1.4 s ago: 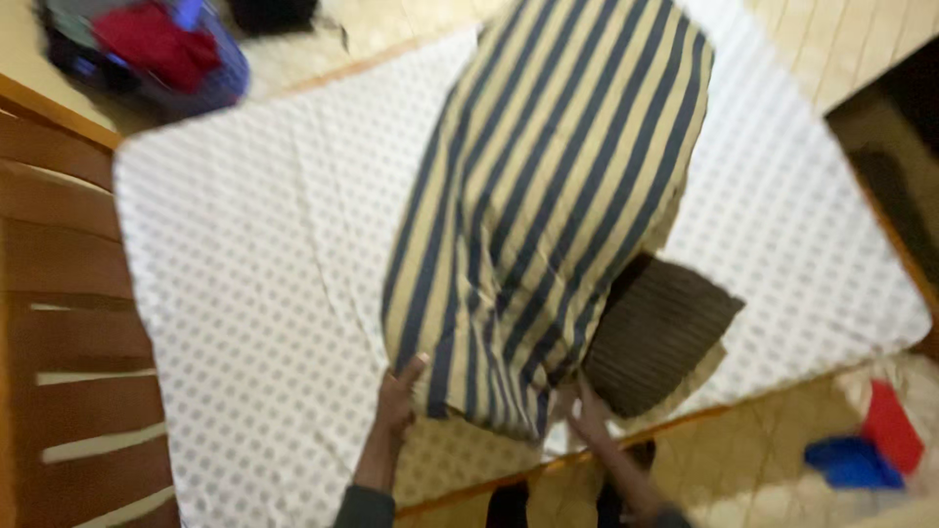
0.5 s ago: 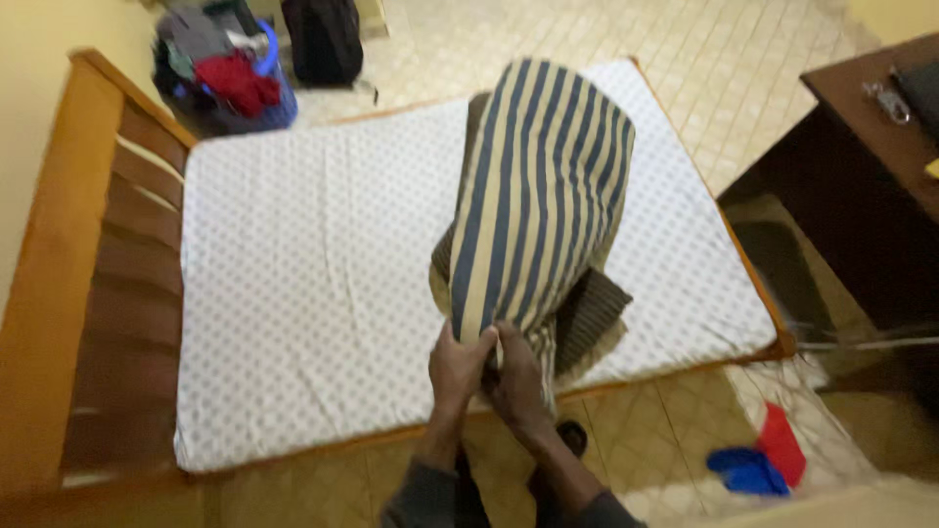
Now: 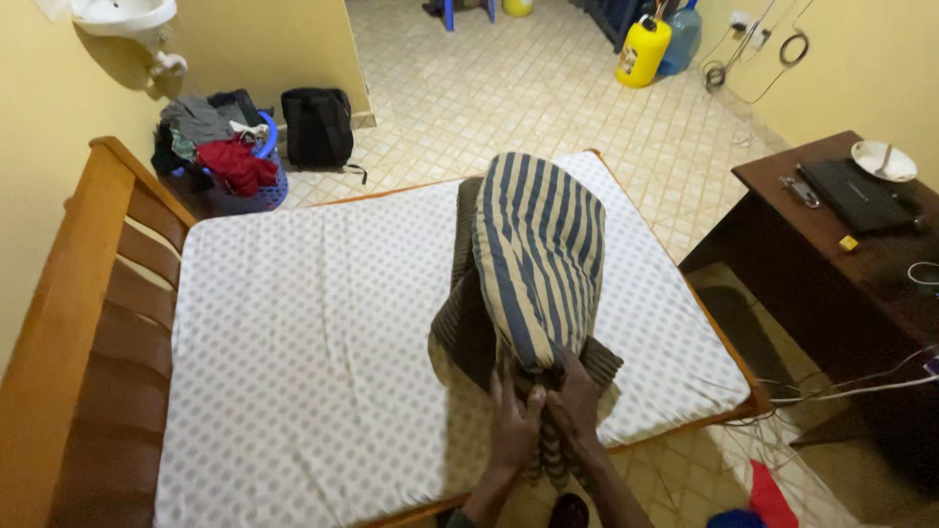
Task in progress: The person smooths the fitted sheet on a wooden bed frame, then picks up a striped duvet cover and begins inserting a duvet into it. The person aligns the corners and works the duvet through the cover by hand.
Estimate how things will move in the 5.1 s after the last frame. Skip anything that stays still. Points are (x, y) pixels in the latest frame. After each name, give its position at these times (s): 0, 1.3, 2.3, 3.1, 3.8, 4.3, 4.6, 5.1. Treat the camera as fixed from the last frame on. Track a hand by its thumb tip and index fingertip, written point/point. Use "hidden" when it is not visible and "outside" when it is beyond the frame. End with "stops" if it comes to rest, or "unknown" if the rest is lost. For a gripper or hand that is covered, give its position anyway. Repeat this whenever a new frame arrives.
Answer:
blue and cream striped duvet: (540, 264) (556, 287) (546, 259) (516, 242) (512, 254) (520, 249) (489, 249) (488, 251)
left hand: (536, 386)/(507, 352) (502, 344)/(475, 323) (554, 322)/(507, 308) (483, 317)/(458, 299) (453, 282)/(470, 256) (474, 334)/(452, 291) (361, 309)/(354, 293) (409, 314)/(390, 290)
right hand: (538, 376)/(550, 345) (502, 379)/(520, 337) (532, 342)/(545, 320) (487, 346)/(499, 314) (529, 371)/(540, 347) (417, 284)/(426, 279) (412, 346)/(456, 290) (480, 302)/(494, 273)

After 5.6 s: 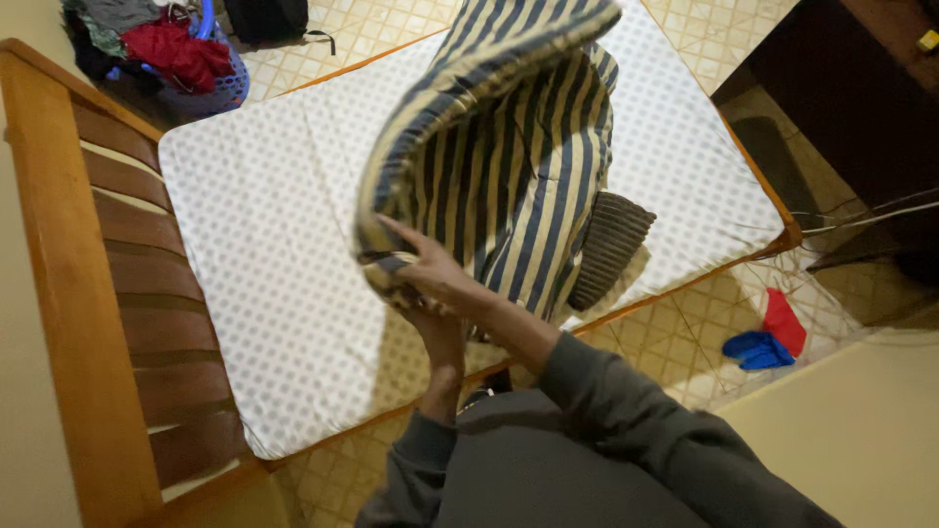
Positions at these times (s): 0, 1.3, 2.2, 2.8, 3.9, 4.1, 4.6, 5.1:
blue and cream striped duvet: (496, 161) (409, 205) (378, 194) (417, 211) (413, 217) (398, 215) (383, 270) (383, 270)
left hand: (448, 291)/(392, 287) (294, 344)/(287, 328) (136, 238)/(163, 215) (376, 284)/(316, 232) (356, 356)/(364, 321) (367, 330)/(366, 293) (394, 124)/(403, 102) outside
right hand: (379, 273)/(381, 218) (277, 282)/(276, 264) (475, 279)/(461, 272) (359, 308)/(365, 284) (448, 236)/(456, 243) (407, 246)/(406, 237) (194, 336)/(239, 341) (218, 341)/(262, 348)

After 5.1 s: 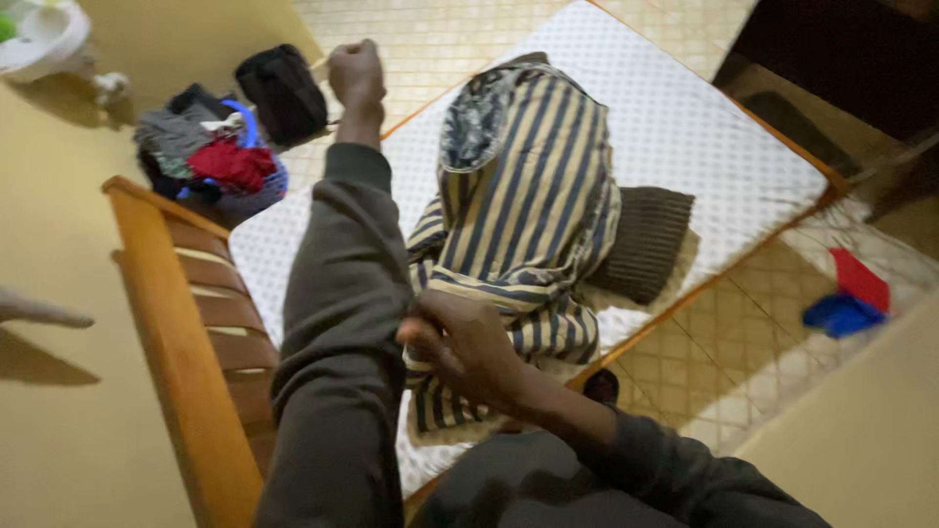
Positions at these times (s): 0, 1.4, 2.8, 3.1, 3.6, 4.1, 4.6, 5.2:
blue and cream striped duvet: (514, 235) (512, 192) (444, 219) (418, 227) (391, 230) (398, 283) (462, 306) (350, 427)
left hand: (367, 40)/(364, 47) (513, 274)/(492, 262) (323, 330)/(279, 307) (357, 293)/(338, 272) (404, 369)/(397, 328) (387, 340)/(346, 325) (452, 405)/(427, 374) (222, 426)/(225, 414)
right hand: (400, 315)/(428, 322) (575, 315)/(562, 325) (346, 369)/(348, 363) (392, 305)/(384, 303) (455, 217)/(429, 217) (396, 378)/(402, 358) (451, 381)/(452, 339) (553, 319)/(562, 299)

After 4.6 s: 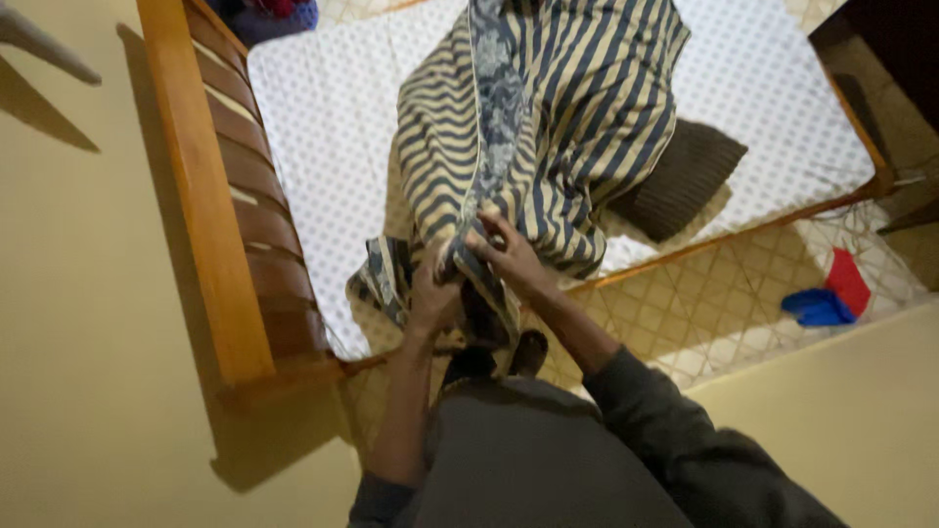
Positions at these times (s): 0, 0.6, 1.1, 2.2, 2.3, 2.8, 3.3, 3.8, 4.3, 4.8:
blue and cream striped duvet: (521, 147) (443, 201) (388, 207) (410, 184) (407, 181) (407, 195) (444, 187) (437, 205) (466, 210) (481, 189)
left hand: (466, 267)/(447, 235) (252, 214)/(252, 211) (301, 232)/(314, 227) (327, 239)/(306, 206) (315, 234)/(301, 202) (252, 277)/(277, 263) (265, 286)/(288, 280) (314, 220)/(312, 205) (427, 238)/(413, 226) (380, 261)/(379, 247)
right hand: (473, 242)/(480, 210) (586, 213)/(601, 197) (329, 243)/(347, 223) (341, 254)/(345, 231) (331, 265)/(331, 237) (403, 205)/(401, 215) (438, 171)/(448, 166) (322, 240)/(342, 201) (352, 299)/(360, 269) (445, 226)/(441, 230)

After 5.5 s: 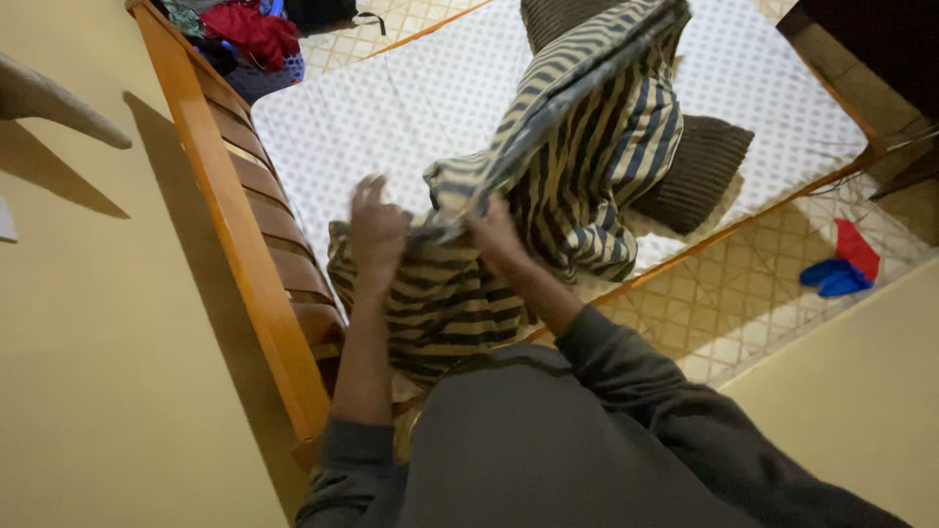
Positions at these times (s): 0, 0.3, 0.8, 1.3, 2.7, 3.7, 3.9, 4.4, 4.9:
blue and cream striped duvet: (521, 198) (525, 205) (522, 212) (520, 212) (504, 250) (549, 216) (539, 221) (520, 245) (497, 256)
left hand: (389, 201)/(384, 174) (486, 207)/(473, 191) (484, 225)/(489, 232) (444, 270)/(449, 272) (526, 224)/(524, 220) (515, 226)/(519, 225) (523, 283)/(513, 260) (496, 216)/(473, 177) (525, 232)/(516, 228)
right hand: (466, 208)/(474, 193) (432, 272)/(429, 250) (555, 196)/(542, 195) (559, 158)/(553, 168) (490, 267)/(476, 273) (706, 111)/(683, 85) (597, 114)/(601, 111) (469, 253)/(464, 233) (621, 242)/(574, 239)

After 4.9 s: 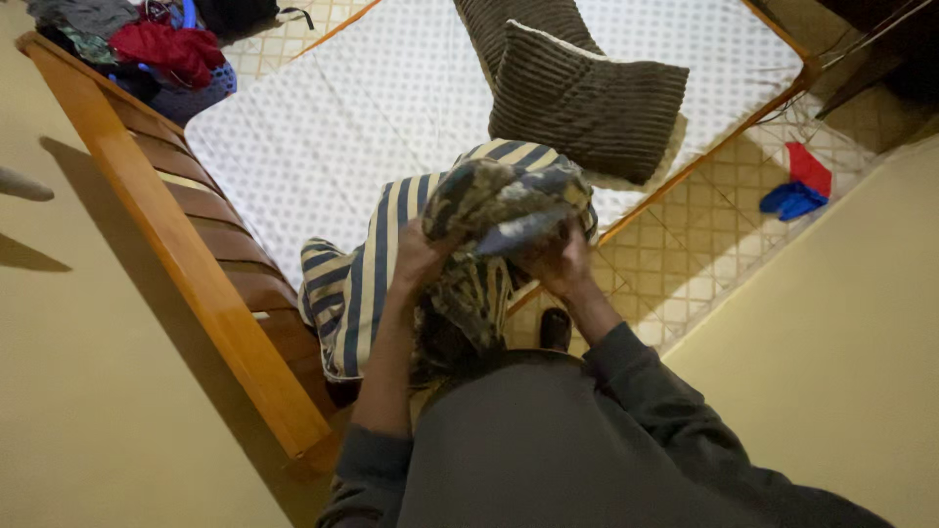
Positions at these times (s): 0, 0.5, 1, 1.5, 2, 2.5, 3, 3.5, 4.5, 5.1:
blue and cream striped duvet: (448, 257) (449, 270) (438, 231) (411, 204) (415, 176) (478, 82) (528, 87) (544, 54) (520, 75) (526, 63)
left hand: (466, 230)/(459, 226) (418, 270)/(409, 233) (365, 215)/(329, 185) (486, 138)/(452, 117) (266, 116)/(245, 121) (397, 42)/(393, 60) (530, 73)/(523, 116) (610, 3)/outside outside outside/(545, 14)
right hand: (571, 216)/(526, 221) (605, 199)/(567, 205) (602, 194)/(593, 188) (602, 221)/(584, 203) (575, 61)/(575, 41) (624, 25)/(629, 15) outside outside outside outside

